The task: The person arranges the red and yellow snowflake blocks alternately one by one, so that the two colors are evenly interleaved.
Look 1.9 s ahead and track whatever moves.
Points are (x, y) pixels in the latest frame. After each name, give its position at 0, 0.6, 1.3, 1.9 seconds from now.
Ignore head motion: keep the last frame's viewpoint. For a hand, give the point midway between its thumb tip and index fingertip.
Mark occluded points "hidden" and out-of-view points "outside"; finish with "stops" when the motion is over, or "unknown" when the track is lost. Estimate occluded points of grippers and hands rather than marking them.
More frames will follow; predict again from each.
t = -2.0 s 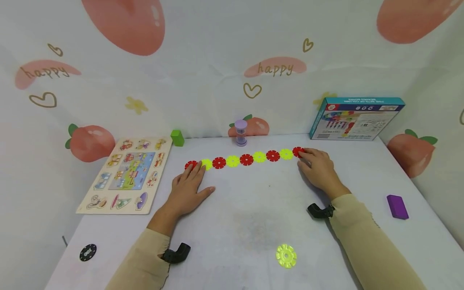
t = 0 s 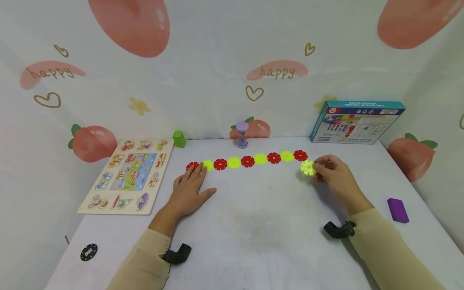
yellow snowflake block: (308, 168) (315, 153) stops

